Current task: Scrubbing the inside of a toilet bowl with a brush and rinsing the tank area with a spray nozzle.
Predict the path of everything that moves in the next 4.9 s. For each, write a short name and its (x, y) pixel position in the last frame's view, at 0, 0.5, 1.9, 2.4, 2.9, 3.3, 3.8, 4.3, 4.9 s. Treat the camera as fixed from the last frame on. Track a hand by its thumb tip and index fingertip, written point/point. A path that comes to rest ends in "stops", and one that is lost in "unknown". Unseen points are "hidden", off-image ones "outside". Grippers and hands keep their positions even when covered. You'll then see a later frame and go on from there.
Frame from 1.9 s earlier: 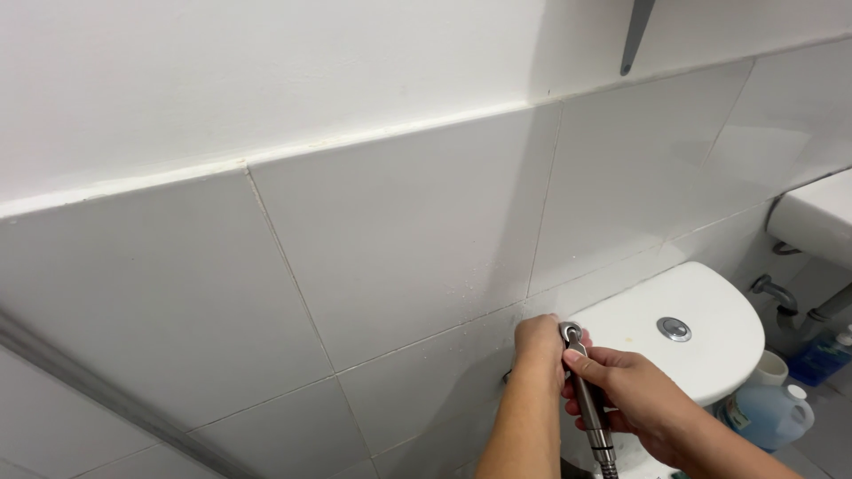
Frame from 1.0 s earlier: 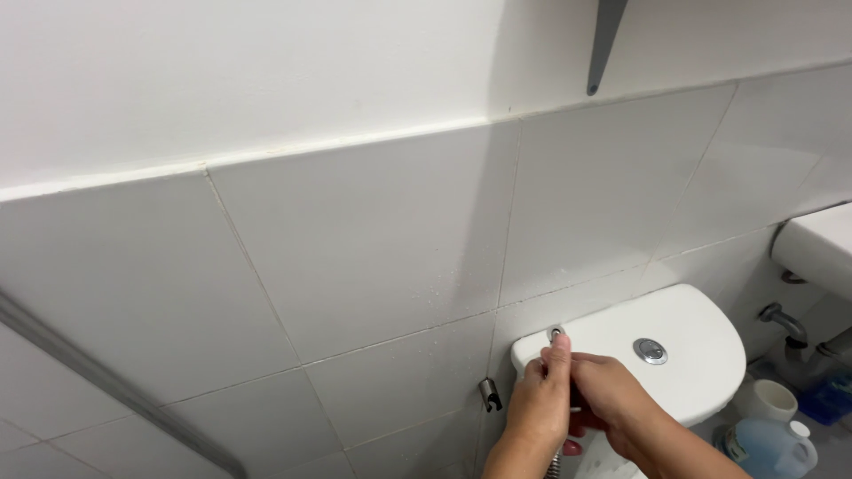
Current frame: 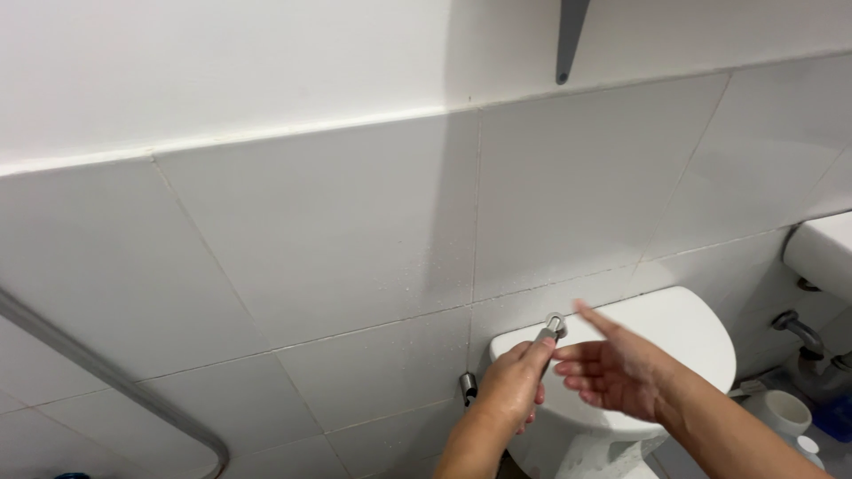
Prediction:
metal bidet spray nozzle with hose: (547, 339) (596, 356) (611, 366) (649, 362) (711, 331) (719, 311) (710, 324) (688, 319) (620, 336)
left hand: (546, 339)/(553, 365) (593, 361)/(597, 393) (608, 371)/(612, 401) (646, 366)/(649, 396) (711, 336)/(705, 366) (722, 315)/(716, 343) (708, 327)/(703, 358) (686, 321)/(682, 353) (619, 338)/(622, 369)
right hand: (577, 304)/(563, 358) (608, 366)/(597, 369) (590, 398)/(629, 356) (613, 406)/(642, 372) (654, 387)/(682, 353) (642, 382)/(689, 344) (649, 371)/(680, 340) (643, 361)/(635, 361) (613, 366)/(603, 353)

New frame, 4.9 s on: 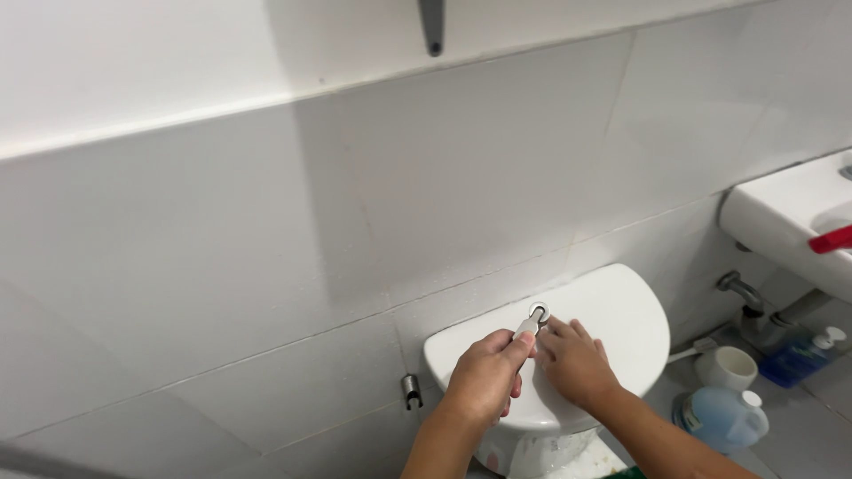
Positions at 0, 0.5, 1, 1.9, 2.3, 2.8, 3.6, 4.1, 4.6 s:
metal bidet spray nozzle with hose: (528, 330) (487, 348) (504, 380) (417, 379) (382, 366) (426, 369) (513, 425) (504, 420) (481, 398)
left hand: (526, 333)/(532, 363) (484, 353)/(491, 381) (501, 386)/(510, 415) (413, 385)/(421, 411) (377, 367)/(389, 392) (421, 374)/(430, 401) (509, 432)/(509, 465) (498, 427)/(508, 454) (476, 407)/(486, 435)
right hand: (543, 353)/(536, 340) (522, 377)/(507, 363) (530, 396)/(527, 398) (476, 415)/(471, 377) (467, 400)/(463, 359) (505, 404)/(504, 371) (557, 432)/(574, 416) (541, 401)/(539, 390) (538, 339)/(526, 341)

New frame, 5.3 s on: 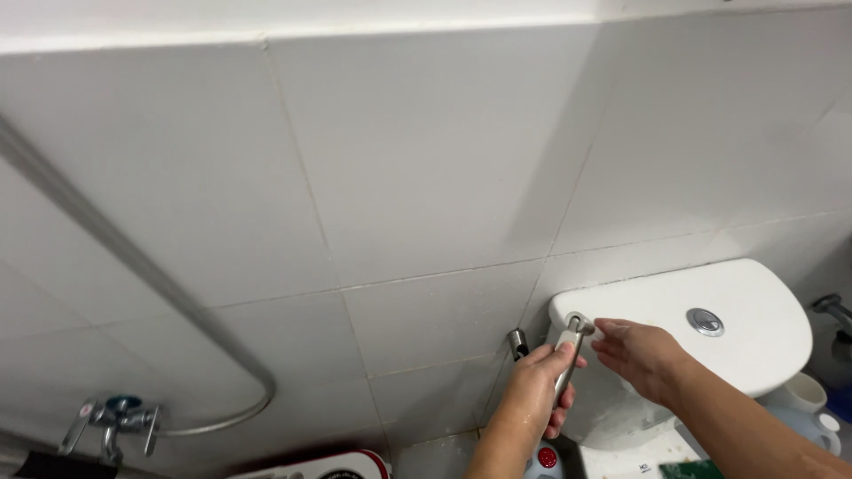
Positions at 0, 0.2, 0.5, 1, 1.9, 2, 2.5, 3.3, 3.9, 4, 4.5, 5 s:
metal bidet spray nozzle with hose: (567, 362) (554, 341) (537, 332) (524, 336) (520, 340) (519, 348) (528, 337) (537, 349) (525, 348) (525, 353) (553, 380) (548, 401)
left hand: (566, 343)/(583, 369) (551, 323)/(569, 346) (528, 317)/(550, 333) (512, 320)/(535, 333) (503, 322)/(530, 331) (503, 330)/(529, 339) (511, 317)/(538, 326) (520, 332)/(544, 341) (505, 328)/(530, 335) (506, 333)/(531, 339) (538, 357)/(563, 367) (530, 380)/(557, 387)
right hand: (612, 323)/(595, 328) (574, 321)/(573, 319) (576, 337)/(561, 305) (581, 325)/(550, 301) (585, 326)/(558, 305) (582, 323)/(564, 308) (586, 327)/(565, 310) (594, 328)/(588, 321) (587, 318)/(578, 311) stops

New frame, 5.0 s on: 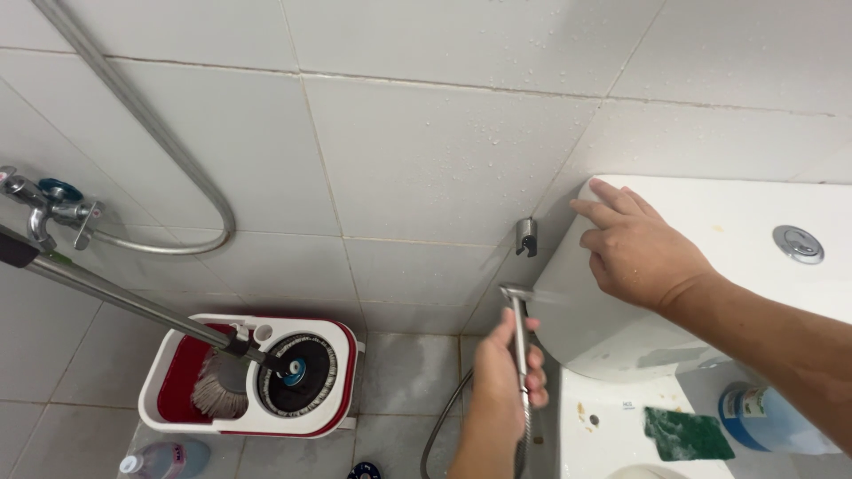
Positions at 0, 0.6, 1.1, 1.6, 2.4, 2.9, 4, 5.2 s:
metal bidet spray nozzle with hose: (520, 342) (540, 268) (559, 244) (576, 252) (610, 281) (652, 295) outside outside
left hand: (506, 314)/(537, 330) (525, 236)/(555, 255) (549, 215)/(578, 240) (571, 224)/(593, 260) (617, 252)/(624, 294) (666, 269)/(664, 315) outside (774, 250)/(794, 283)
right hand: (597, 252)/(593, 253) (599, 240)/(580, 197) (583, 218)/(588, 178) (584, 237)/(584, 181) (655, 298)/(686, 272) (681, 282)/(652, 286) outside outside

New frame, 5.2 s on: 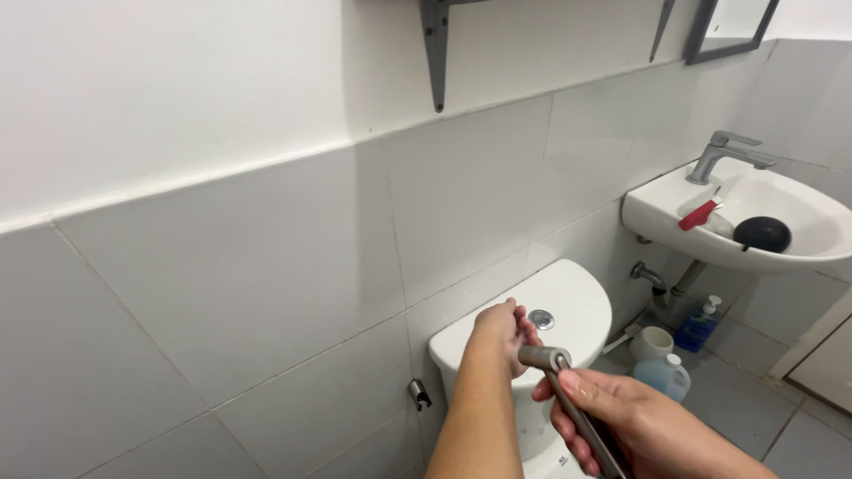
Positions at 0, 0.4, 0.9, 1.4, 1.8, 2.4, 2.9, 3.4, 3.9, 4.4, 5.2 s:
metal bidet spray nozzle with hose: (582, 416) (591, 375) (626, 400) (633, 401) (618, 403) (571, 396) (553, 399) (539, 405) (543, 402) (535, 399) (492, 387)
left hand: (508, 301)/(521, 313) (501, 294)/(516, 314) (498, 357)/(512, 352) (481, 385)/(483, 386) (463, 403)/(466, 397) (461, 406)/(462, 395) (438, 411)/(442, 403) (429, 399)/(429, 388) (409, 365)/(412, 357) (396, 374)/(380, 340) (411, 377)/(397, 333)
right hand: (557, 368)/(538, 403) (567, 322)/(546, 363) (594, 345)/(581, 386) (610, 350)/(593, 383) (594, 354)/(580, 382) (547, 355)/(537, 377) (524, 355)/(516, 382) (507, 364)/(503, 392) (509, 361)/(508, 390) (503, 367)/(504, 391) (456, 352)/(455, 378)

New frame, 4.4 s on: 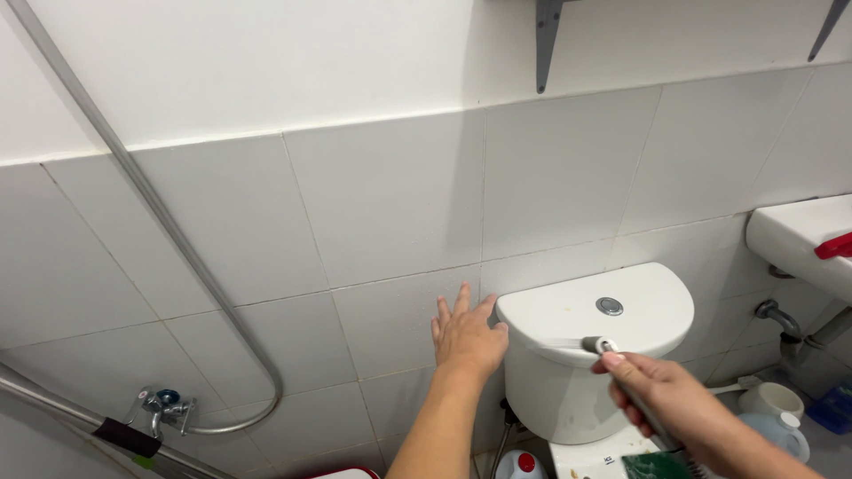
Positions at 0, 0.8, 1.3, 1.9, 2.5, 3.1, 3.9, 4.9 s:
metal bidet spray nozzle with hose: (631, 394) (592, 363) (620, 373) (640, 365) (697, 340) (707, 357) (715, 378) (648, 353)
left hand: (501, 327)/(492, 296) (514, 334)/(508, 295) (514, 297)/(522, 299) (513, 270)/(540, 268) (545, 271)/(538, 272) (577, 281)/(583, 272) (594, 295)/(597, 289) (526, 290)/(531, 290)
right hand: (605, 354)/(599, 378) (565, 321)/(556, 346) (586, 335)/(578, 354) (616, 325)/(619, 367) (668, 288)/(650, 321) (676, 300)/(661, 334) (680, 323)/(669, 361) (614, 296)/(598, 337)

